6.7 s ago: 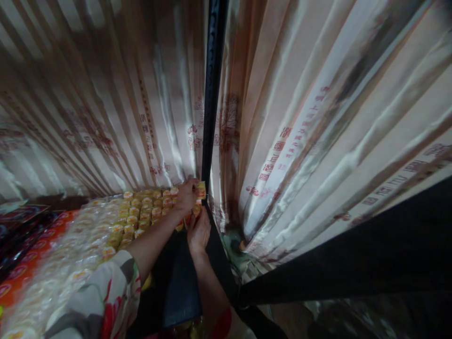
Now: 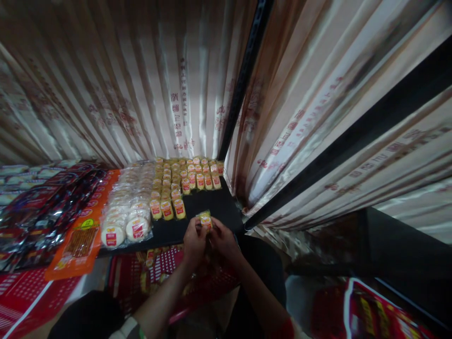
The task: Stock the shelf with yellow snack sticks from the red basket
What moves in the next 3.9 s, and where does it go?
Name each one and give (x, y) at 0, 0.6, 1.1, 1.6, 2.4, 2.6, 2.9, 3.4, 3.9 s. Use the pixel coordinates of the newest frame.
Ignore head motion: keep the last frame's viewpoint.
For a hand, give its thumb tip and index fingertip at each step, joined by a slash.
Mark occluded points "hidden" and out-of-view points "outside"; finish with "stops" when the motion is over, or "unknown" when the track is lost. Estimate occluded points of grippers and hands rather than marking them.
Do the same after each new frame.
yellow snack pack with red label: (206, 220) (211, 197) (208, 181) (221, 170) (223, 172) stops
left hand: (204, 225)/(202, 220) (209, 201)/(208, 198) (207, 182)/(206, 178) (220, 172)/(220, 167) (222, 172)/(222, 168) (222, 172)/(222, 167) (220, 171)/(219, 166) (222, 171)/(225, 169) (211, 196)/(216, 190)
right hand: (211, 229)/(206, 217) (221, 208)/(221, 196) (216, 196)/(217, 181) stops

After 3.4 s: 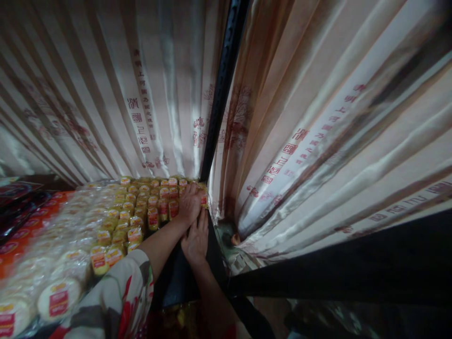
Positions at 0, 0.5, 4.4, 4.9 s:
left hand: (200, 197)/(205, 193) (180, 239)/(188, 228) outside outside

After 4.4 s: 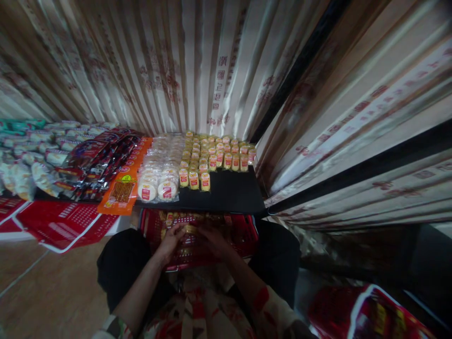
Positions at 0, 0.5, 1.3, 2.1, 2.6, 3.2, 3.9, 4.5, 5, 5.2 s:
yellow snack pack with red label: (190, 230) (193, 221) (237, 201) (256, 172) (265, 169) (263, 165) (261, 163) (261, 159) stops
left hand: (189, 229)/(188, 225) (191, 220)/(191, 213) (229, 194)/(230, 192) (248, 174)/(247, 167) (246, 165)/(252, 163) (247, 166)/(254, 163) (252, 160)/(250, 163) (254, 156)/(253, 155) (257, 157)/(256, 155) (258, 158)/(254, 159)

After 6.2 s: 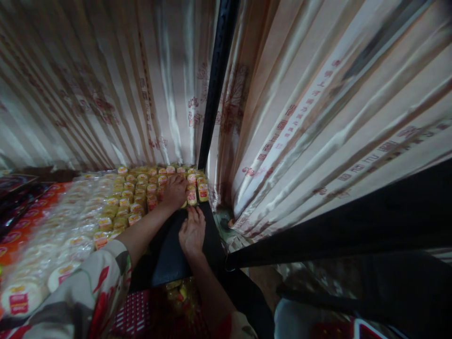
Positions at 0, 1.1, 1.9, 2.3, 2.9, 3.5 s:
left hand: (187, 190)/(189, 187) (191, 182)/(191, 184) (183, 217)/(184, 209) (186, 211)/(188, 202) (186, 210)/(191, 204) (188, 208)/(194, 204)
right hand: (188, 221)/(187, 207) (196, 215)/(199, 198) (197, 216)/(198, 198) (198, 213)/(195, 200) (192, 213)/(188, 204) (192, 213)/(189, 204)

